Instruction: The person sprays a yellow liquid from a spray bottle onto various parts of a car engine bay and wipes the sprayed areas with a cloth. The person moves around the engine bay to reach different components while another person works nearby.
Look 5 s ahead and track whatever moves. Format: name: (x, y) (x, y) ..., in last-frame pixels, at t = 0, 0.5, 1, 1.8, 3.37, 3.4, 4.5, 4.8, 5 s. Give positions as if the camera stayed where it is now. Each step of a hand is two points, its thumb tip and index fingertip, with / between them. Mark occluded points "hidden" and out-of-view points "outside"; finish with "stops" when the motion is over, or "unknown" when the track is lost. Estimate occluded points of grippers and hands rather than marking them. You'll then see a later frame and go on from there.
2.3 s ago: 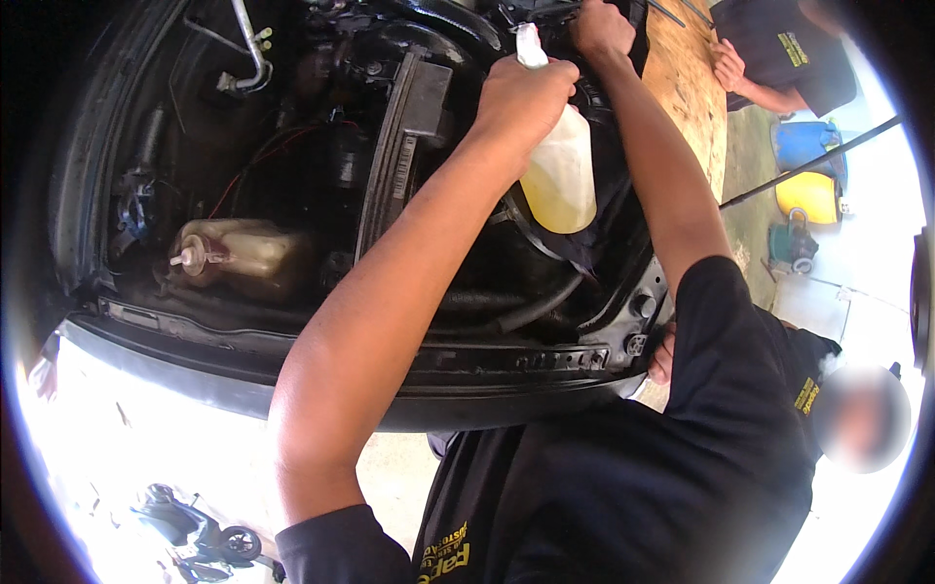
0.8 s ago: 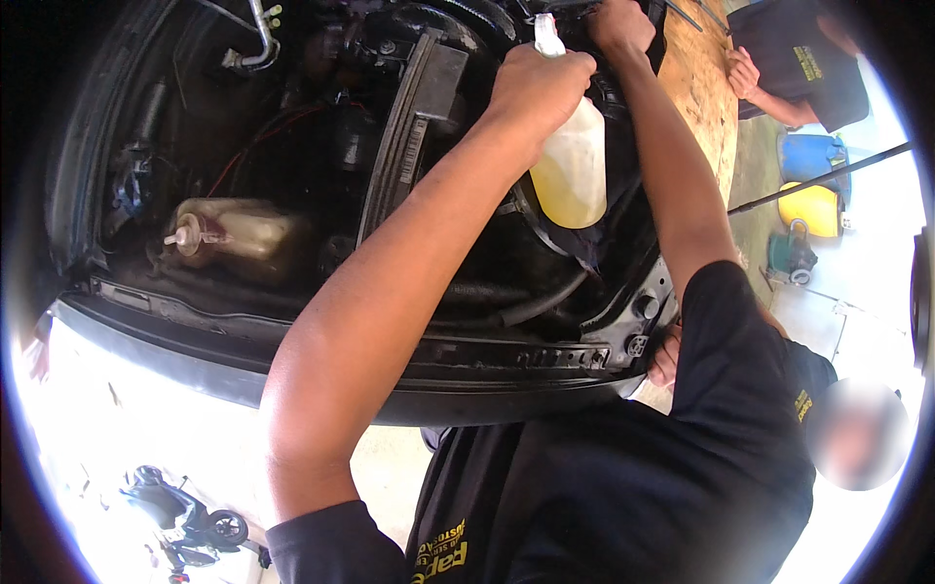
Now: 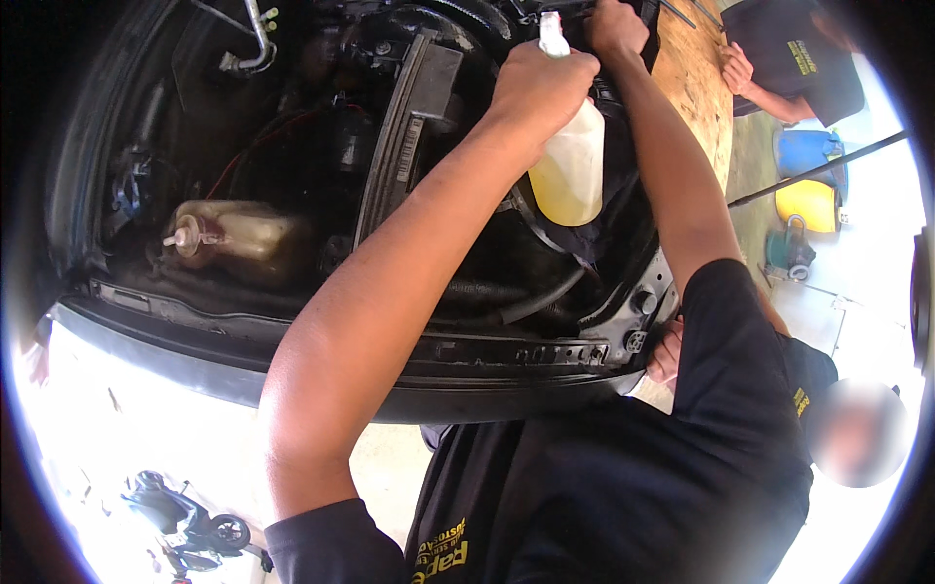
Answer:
white spray bottle with red nozzle and yellow liquid: (567, 146) (558, 143) (565, 145) (556, 145) (543, 120) (544, 121) (552, 120) (580, 123) (574, 124)
left hand: (590, 74)/(584, 78) (577, 69)/(564, 71) (589, 68)/(578, 76) (572, 66)/(567, 80) (565, 61)/(570, 39) (562, 63)/(566, 41) (589, 59)/(585, 48) (619, 58)/(605, 54) (617, 57)/(604, 69)
right hand: (600, 13)/(605, 18) (591, 8)/(594, 11) (594, 13)/(599, 13) (593, 6)/(599, 11) (540, 8)/(534, 7) (536, 7)/(530, 7) (538, 2)/(541, 9) (531, 5)/(527, 9) outside/(510, 12)

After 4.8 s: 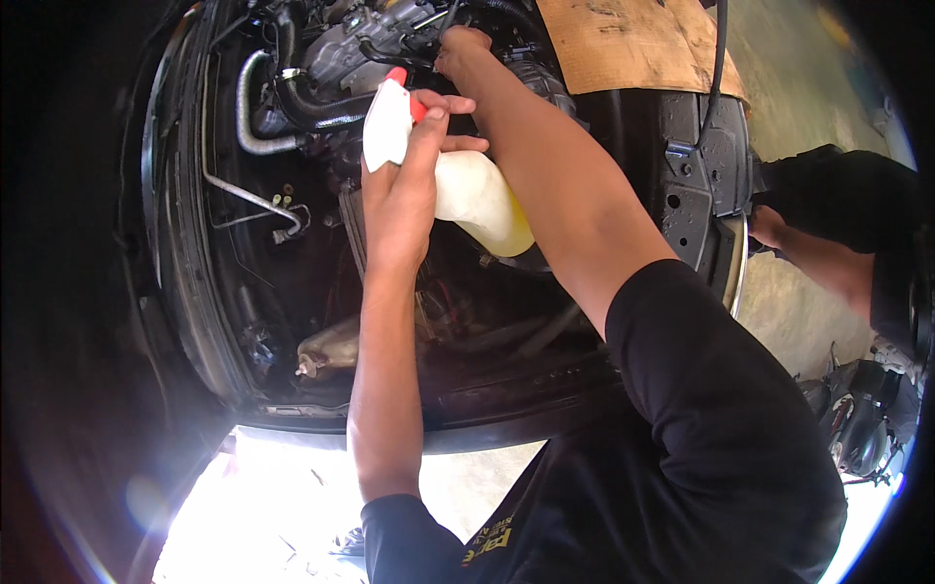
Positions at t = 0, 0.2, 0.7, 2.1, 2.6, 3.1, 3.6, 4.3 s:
white spray bottle with red nozzle and yellow liquid: (459, 182) (465, 179) (452, 187) (459, 185) (459, 183) (464, 184) (448, 197) (446, 200)
left hand: (432, 107)/(439, 99) (445, 95)/(458, 104) (436, 83)/(428, 80) (450, 74)/(448, 84) (450, 77)/(453, 96) (455, 74)/(451, 88) (445, 89)/(446, 106) (434, 100)/(439, 107)
right hand: (445, 34)/(448, 38) (427, 42)/(446, 45) (428, 39)/(440, 38) (436, 37)/(450, 33) (436, 43)/(451, 32) (434, 43)/(445, 37) (418, 53)/(431, 48) (423, 37)/(424, 46)

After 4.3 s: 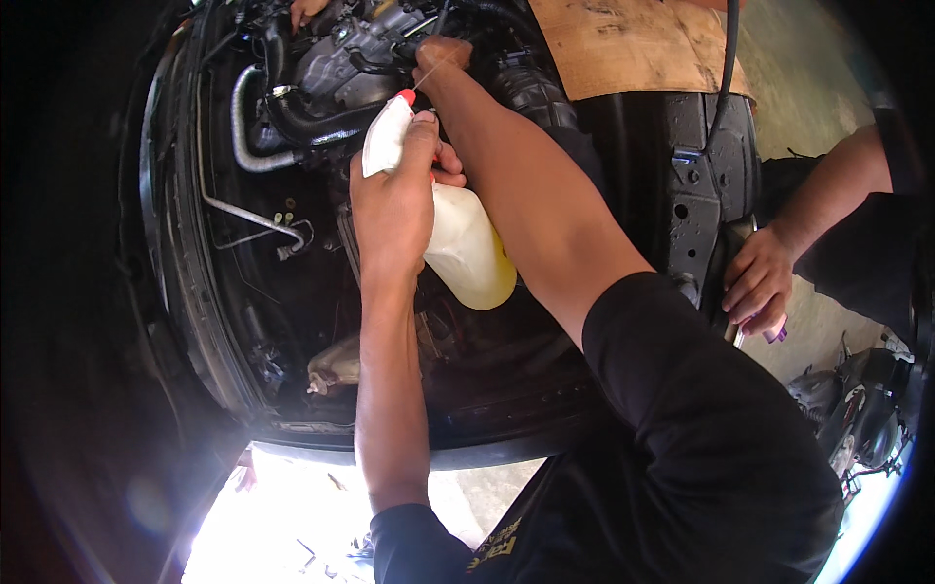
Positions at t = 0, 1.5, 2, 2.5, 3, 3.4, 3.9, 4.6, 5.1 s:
white spray bottle with red nozzle and yellow liquid: (447, 219) (454, 209) (452, 222) (455, 220) (451, 219) (446, 227) (453, 224) (461, 213) (467, 199)
right hand: (419, 40)/(421, 49) (431, 30)/(440, 33) (423, 33)/(434, 36) (422, 31)/(436, 31) (434, 28)/(437, 30) (418, 36)/(431, 41) (422, 33)/(439, 39) (494, 25)/(495, 20) (500, 31)/(495, 22)

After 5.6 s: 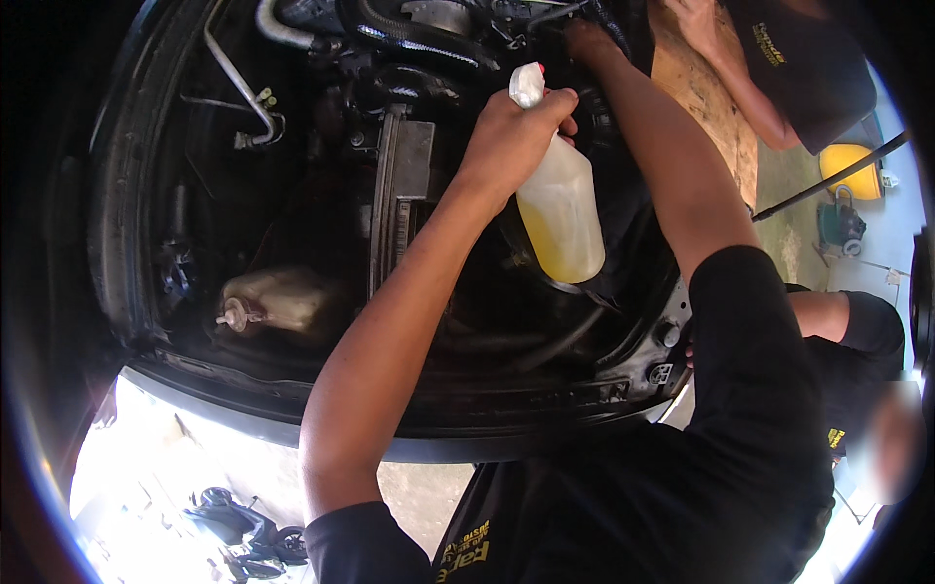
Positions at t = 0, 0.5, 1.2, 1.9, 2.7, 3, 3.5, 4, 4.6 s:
white spray bottle with red nozzle and yellow liquid: (554, 188) (571, 194) (562, 182) (554, 158) (573, 182) (576, 183) (580, 182) (576, 181) (584, 180)
left hand: (573, 99)/(569, 125) (594, 99)/(588, 124) (571, 80)/(575, 112) (564, 64)/(566, 85) (588, 91)/(582, 109) (595, 96)/(587, 108) (596, 97)/(590, 110) (592, 96)/(586, 109) (601, 95)/(596, 109)

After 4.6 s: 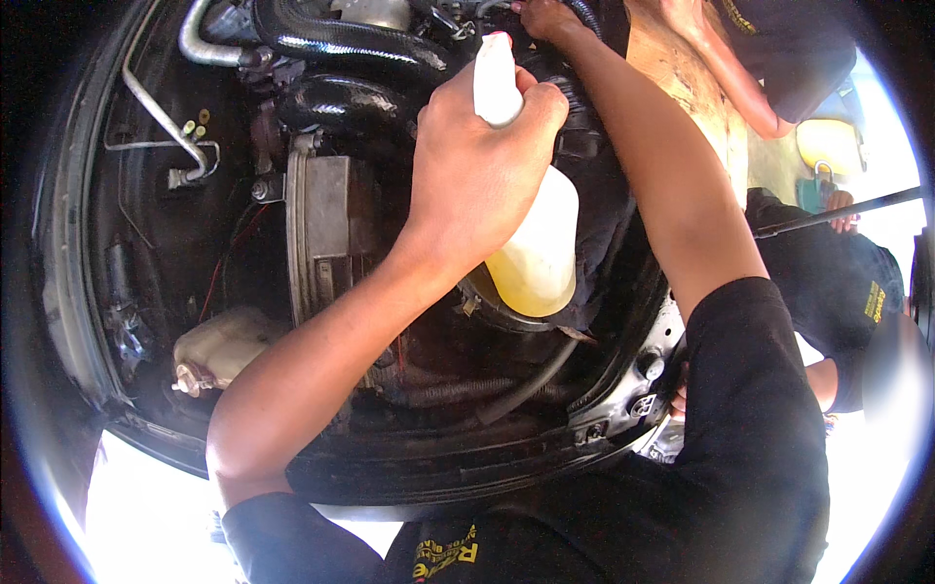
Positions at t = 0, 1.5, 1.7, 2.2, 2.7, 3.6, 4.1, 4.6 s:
left hand: (548, 96)/(543, 113) (543, 89)/(535, 129) (549, 76)/(534, 82) (549, 82)/(536, 122) (541, 75)/(537, 118) (544, 87)/(536, 131) (549, 91)/(541, 124) (549, 95)/(538, 130)

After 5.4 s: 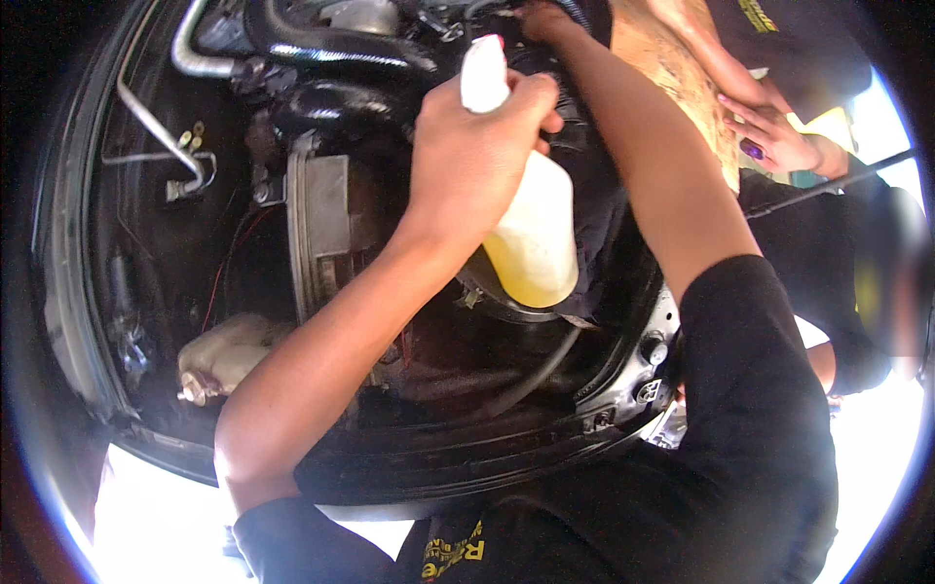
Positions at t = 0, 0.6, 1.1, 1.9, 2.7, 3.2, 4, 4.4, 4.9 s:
left hand: (552, 82)/(546, 107) (533, 84)/(491, 54) (526, 81)/(526, 109) (528, 80)/(527, 108) (532, 76)/(478, 55) (531, 83)/(475, 63) (529, 73)/(478, 53) (514, 55)/(478, 37) (518, 83)/(512, 114)
right hand: (504, 8)/(515, 8) (485, 9)/(496, 8) outside unknown

